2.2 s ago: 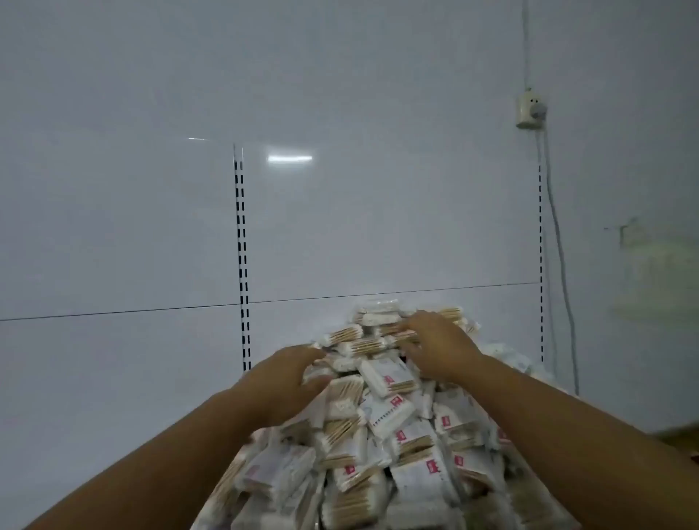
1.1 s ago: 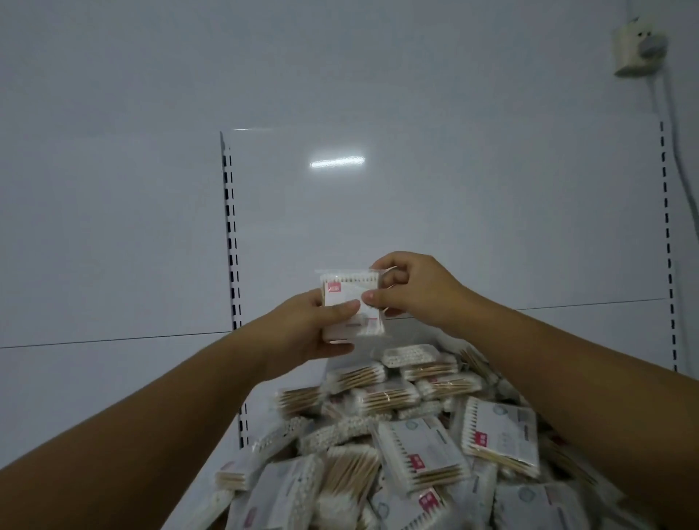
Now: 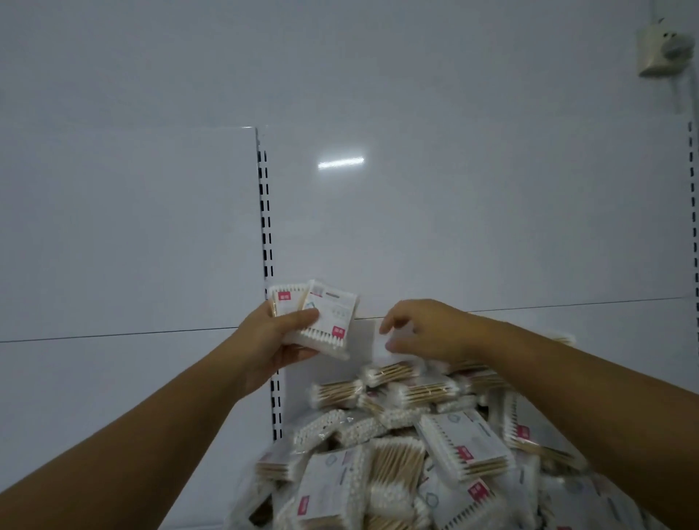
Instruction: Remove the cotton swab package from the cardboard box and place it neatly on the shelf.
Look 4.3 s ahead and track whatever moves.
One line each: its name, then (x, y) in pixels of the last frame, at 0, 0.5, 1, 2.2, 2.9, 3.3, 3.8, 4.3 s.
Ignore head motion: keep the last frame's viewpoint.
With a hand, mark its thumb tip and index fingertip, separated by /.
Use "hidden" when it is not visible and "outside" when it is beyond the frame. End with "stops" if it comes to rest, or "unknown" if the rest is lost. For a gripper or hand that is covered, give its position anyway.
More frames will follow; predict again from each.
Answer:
cotton swab pack: (287, 305) (221, 344) outside hidden outside outside outside outside
cotton swab pack: (328, 318) (264, 348) outside outside outside outside outside outside
cotton swab pack: hidden (365, 334) outside outside outside outside outside outside
left hand: (318, 315)/(319, 306) (258, 345)/(256, 342) outside unknown
right hand: (379, 339)/(378, 332) (371, 331)/(363, 327) outside outside outside outside outside outside

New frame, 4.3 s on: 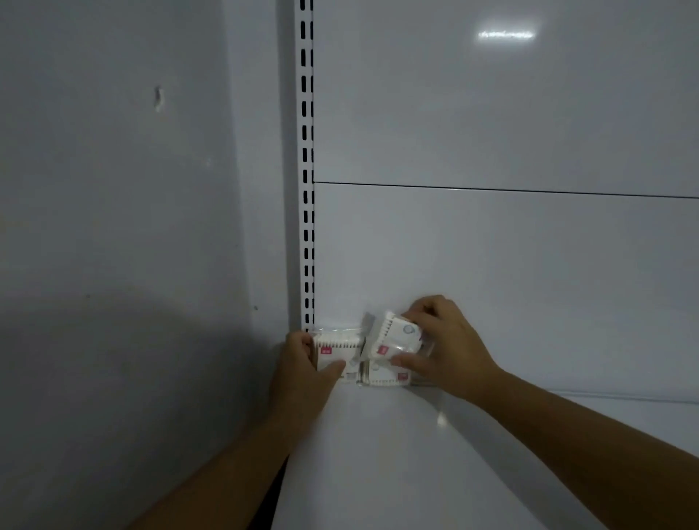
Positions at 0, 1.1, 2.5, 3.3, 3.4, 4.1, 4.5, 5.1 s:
cotton swab pack: (337, 355) hidden (315, 350) stops
cotton swab pack: (386, 372) (416, 324) (393, 363) hidden hidden hidden hidden hidden
cotton swab pack: (393, 338) (491, 333) (447, 361) hidden hidden hidden hidden hidden
left hand: (344, 362)/(321, 342) (402, 331)/(381, 326) (400, 343)/(400, 330) outside/(697, 318) outside unknown
right hand: (393, 360)/(398, 324) (495, 346)/(478, 320) (454, 366)/(460, 355) outside outside unknown

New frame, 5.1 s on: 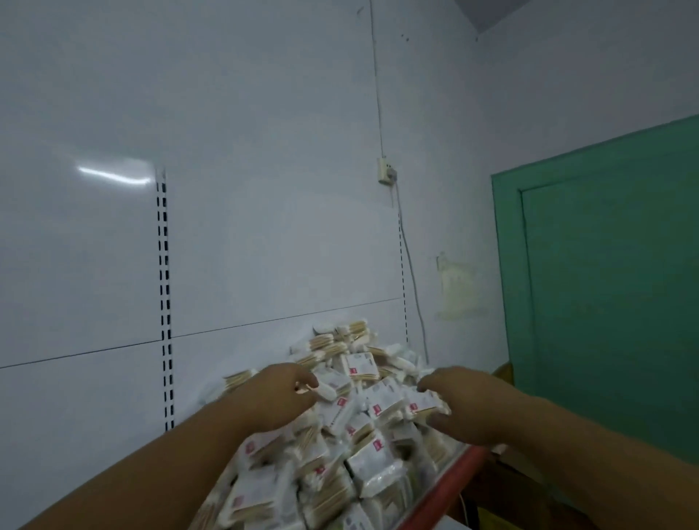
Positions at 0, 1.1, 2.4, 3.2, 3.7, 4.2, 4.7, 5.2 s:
left hand: (319, 392)/(319, 384) (302, 301)/(306, 303) outside unknown
right hand: (418, 409)/(408, 377) (346, 301)/(344, 304) (116, 424)/(94, 420) unknown

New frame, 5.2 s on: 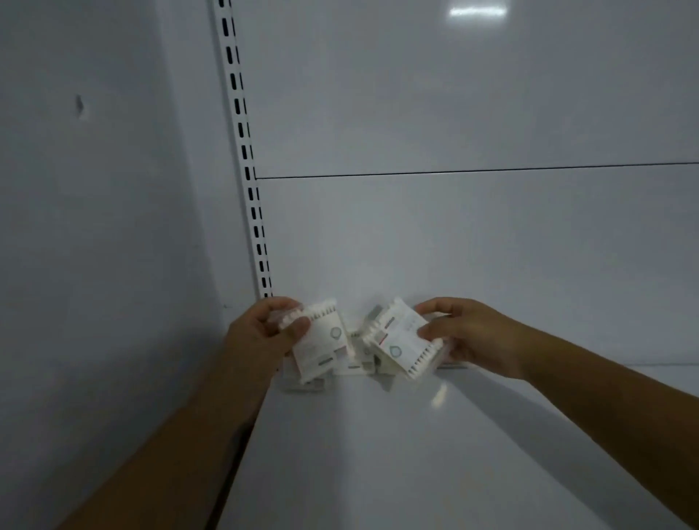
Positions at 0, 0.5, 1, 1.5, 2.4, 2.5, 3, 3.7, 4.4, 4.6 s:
cotton swab pack: (318, 340) (356, 352) (362, 356) hidden hidden hidden hidden hidden hidden hidden
cotton swab pack: (404, 339) (461, 335) (398, 365) hidden hidden hidden hidden hidden hidden hidden
left hand: (306, 323)/(300, 314) (359, 337)/(349, 320) (355, 354)/(348, 335) (609, 287)/(587, 260) outside outside outside outside outside outside
right hand: (420, 336)/(408, 325) (469, 327)/(468, 314) (391, 341)/(375, 307) outside unknown

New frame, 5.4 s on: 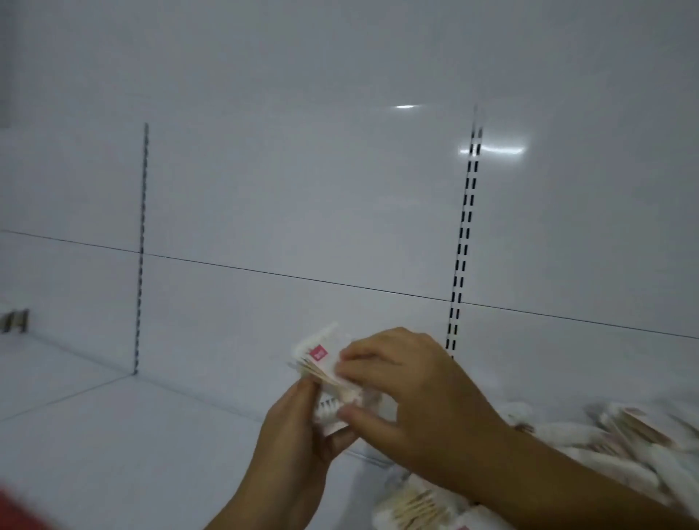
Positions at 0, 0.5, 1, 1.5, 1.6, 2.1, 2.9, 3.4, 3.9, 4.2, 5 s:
cotton swab pack: (331, 363) outside outside outside outside outside outside stops
cotton swab pack: (330, 409) (54, 370) outside outside outside outside outside outside outside outside outside
cotton swab pack: hidden hidden hidden hidden hidden hidden hidden outside outside outside (1, 274)
left hand: (327, 367)/(351, 357) outside outside outside outside outside outside outside outside outside outside
right hand: (339, 408)/(333, 373) outside outside outside outside outside outside outside outside outside outside/(6, 272)

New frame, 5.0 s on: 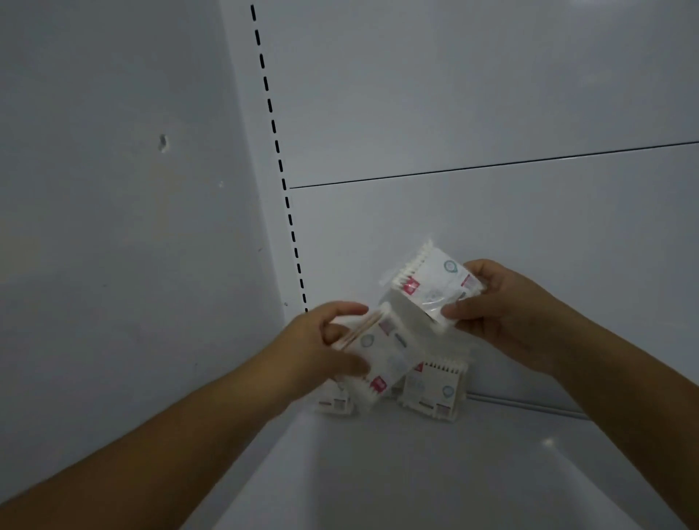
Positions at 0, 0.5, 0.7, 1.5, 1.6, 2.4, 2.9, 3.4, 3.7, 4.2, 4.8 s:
cotton swab pack: (378, 353) (378, 370) (382, 380) (385, 387) (385, 387) (385, 387) (385, 387) hidden hidden hidden hidden
cotton swab pack: (436, 284) (454, 291) (454, 374) (442, 395) (442, 395) (442, 395) (442, 395) hidden hidden hidden hidden
left hand: (360, 373)/(369, 324) (386, 352)/(395, 334) (392, 356)/(401, 334) (399, 388)/(402, 323) (400, 387)/(405, 322) (336, 412)/(338, 351) (487, 328)/(495, 285) unknown
right hand: (448, 319)/(443, 277) (440, 304)/(455, 280) (443, 388)/(455, 334) (426, 401)/(441, 358) (422, 400)/(436, 347) (416, 382)/(441, 333) (502, 398)/(509, 329) unknown

